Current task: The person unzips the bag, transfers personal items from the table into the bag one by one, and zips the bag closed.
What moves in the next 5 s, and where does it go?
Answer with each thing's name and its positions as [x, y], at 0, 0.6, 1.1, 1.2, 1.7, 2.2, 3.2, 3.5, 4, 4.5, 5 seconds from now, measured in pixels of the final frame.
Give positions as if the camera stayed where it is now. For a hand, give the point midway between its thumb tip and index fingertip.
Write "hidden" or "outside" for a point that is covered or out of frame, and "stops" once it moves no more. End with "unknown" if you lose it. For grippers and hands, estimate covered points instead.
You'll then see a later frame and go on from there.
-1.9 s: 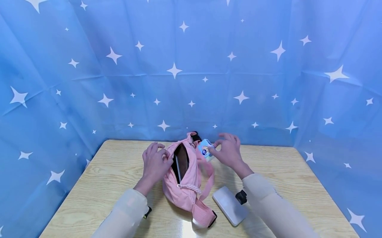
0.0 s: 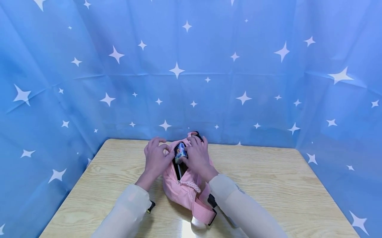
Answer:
white power bank: [231, 208] [231, 208] [231, 208] [231, 208] [231, 208] [231, 208] [232, 207] [233, 203] [232, 189] stops
left hand: [176, 152] [178, 153] [176, 153] [176, 153] [176, 154] [175, 155] [176, 156] [176, 156] [176, 157] [177, 160] [176, 164]
right hand: [187, 154] [188, 152] [190, 151] [192, 149] [215, 152] [230, 170] [228, 197] [230, 194] [231, 181] [234, 187] [235, 187]

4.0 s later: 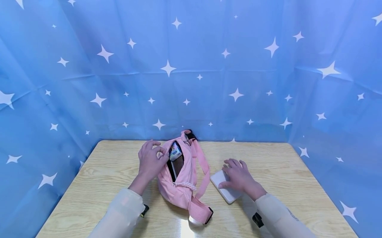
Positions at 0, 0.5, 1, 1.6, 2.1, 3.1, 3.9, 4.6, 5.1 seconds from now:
white power bank: [226, 186] [227, 184] [226, 183] [224, 182] [223, 180] [190, 150] [172, 160] [170, 166] [169, 168]
right hand: [225, 178] [229, 184] [229, 183] [228, 178] [232, 174] [200, 147] [178, 158] [176, 161] [181, 169]

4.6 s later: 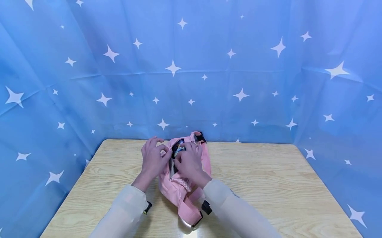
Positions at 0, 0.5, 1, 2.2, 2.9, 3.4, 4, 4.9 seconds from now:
left hand: [174, 152] [171, 153] [166, 171] [173, 185] [171, 186] [180, 169] [181, 172] [181, 176]
right hand: [180, 161] [185, 169] [180, 182] [181, 177] [191, 161] [189, 160] [194, 155] [210, 149]

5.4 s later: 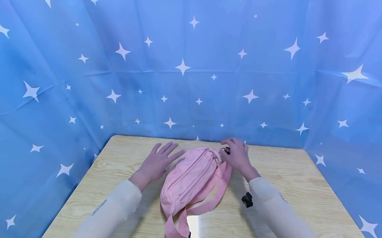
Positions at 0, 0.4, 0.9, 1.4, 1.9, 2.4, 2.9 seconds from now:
pink waist bag: [190, 177] [191, 177] [198, 182] [206, 182] [206, 173] [202, 162] [201, 156]
left hand: [179, 159] [187, 162] [196, 175] [202, 182] [210, 178] [211, 166] [211, 158]
right hand: [225, 148] [244, 149] [249, 153] [250, 155] [260, 153] [267, 155] [264, 158]

